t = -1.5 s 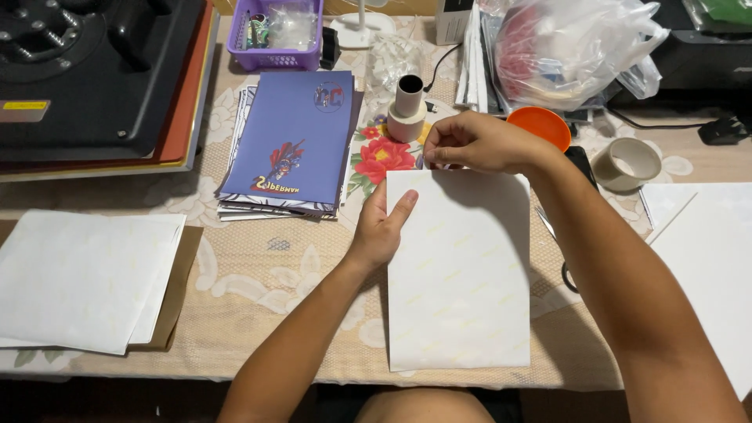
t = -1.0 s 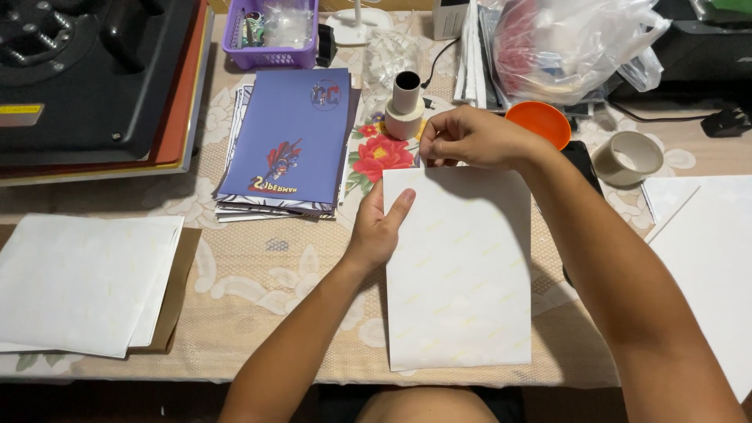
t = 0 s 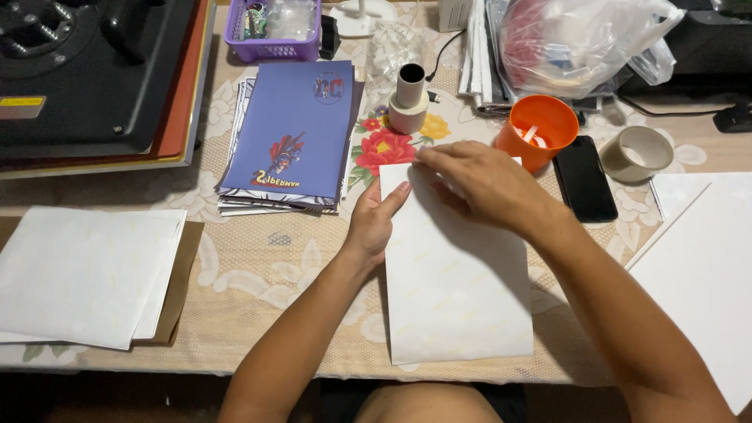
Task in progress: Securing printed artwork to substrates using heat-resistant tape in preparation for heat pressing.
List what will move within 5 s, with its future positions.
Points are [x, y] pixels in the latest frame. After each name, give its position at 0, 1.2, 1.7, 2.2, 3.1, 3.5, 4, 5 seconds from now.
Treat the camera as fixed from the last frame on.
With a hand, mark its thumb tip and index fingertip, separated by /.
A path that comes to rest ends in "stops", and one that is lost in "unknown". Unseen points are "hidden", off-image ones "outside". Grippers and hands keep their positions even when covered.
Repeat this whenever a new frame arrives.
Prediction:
small white tape strip: hidden hidden hidden hidden hidden [526, 126] [524, 126] [506, 165]
left hand: [409, 182]/[411, 169] [412, 182]/[411, 177] [404, 186]/[393, 179] [392, 193]/[381, 175] [382, 191]/[369, 162] [387, 191]/[375, 165] [396, 192]/[376, 166] [493, 165]/[498, 176]
right hand: [437, 181]/[418, 157] [419, 170]/[410, 154] [573, 114]/[558, 102] [539, 142]/[524, 133] [532, 136]/[527, 123] [536, 124]/[531, 116] [534, 121]/[540, 112] [501, 166]/[516, 173]

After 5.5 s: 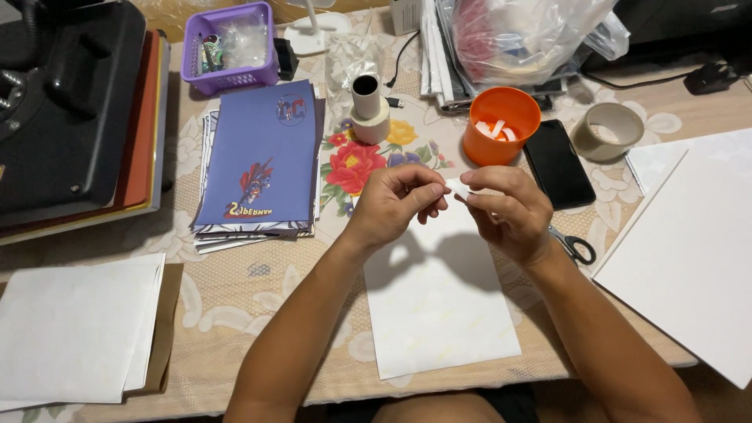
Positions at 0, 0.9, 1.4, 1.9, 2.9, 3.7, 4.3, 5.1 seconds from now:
small white tape strip: [456, 188] [447, 192] [446, 195] [455, 180] [428, 200] [460, 179] [455, 174] [466, 166]
left hand: [440, 186]/[447, 188] [447, 191]/[447, 190] [444, 194]/[447, 197] [361, 157]/[364, 155] [343, 141]/[346, 139] [406, 229]/[392, 187] [406, 241]/[397, 191] [427, 202]/[428, 182]
right hand: [461, 188]/[464, 199] [453, 198]/[453, 184] [450, 194]/[447, 189] [468, 170]/[457, 190] [432, 191]/[442, 202] [472, 154]/[462, 180] [492, 143]/[458, 172] [468, 153]/[465, 146]

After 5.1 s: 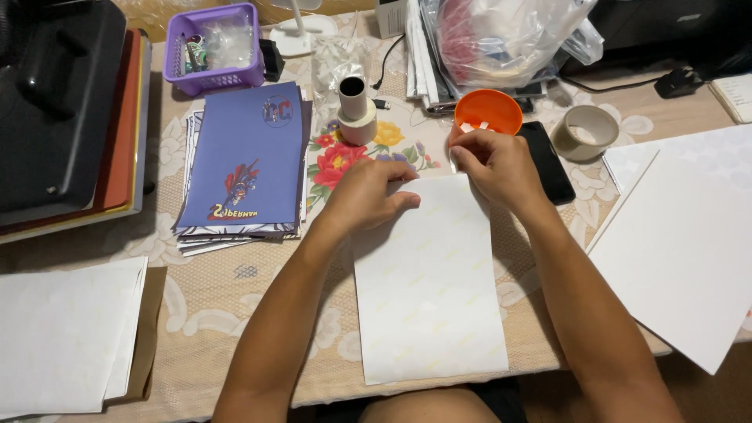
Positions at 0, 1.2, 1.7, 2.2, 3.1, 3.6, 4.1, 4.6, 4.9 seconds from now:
white transfer sheet with substrate: [428, 277] [426, 277] [426, 276] [426, 275] [426, 274] [427, 273] [427, 274] [429, 270] [414, 251]
left hand: [416, 200]/[416, 180] [414, 199]/[413, 181] [414, 200]/[414, 182] [414, 201]/[414, 183] [416, 199]/[415, 182] [416, 198]/[414, 181] [416, 199]/[416, 182] [412, 193]/[409, 176] [378, 178]/[375, 162]
right hand: [456, 151]/[452, 145] [454, 167]/[449, 161] [454, 168]/[450, 160] [451, 191]/[447, 171] [445, 177]/[448, 169] [452, 183]/[454, 159] [455, 178]/[459, 155] [455, 167]/[461, 142] [460, 198]/[457, 174]

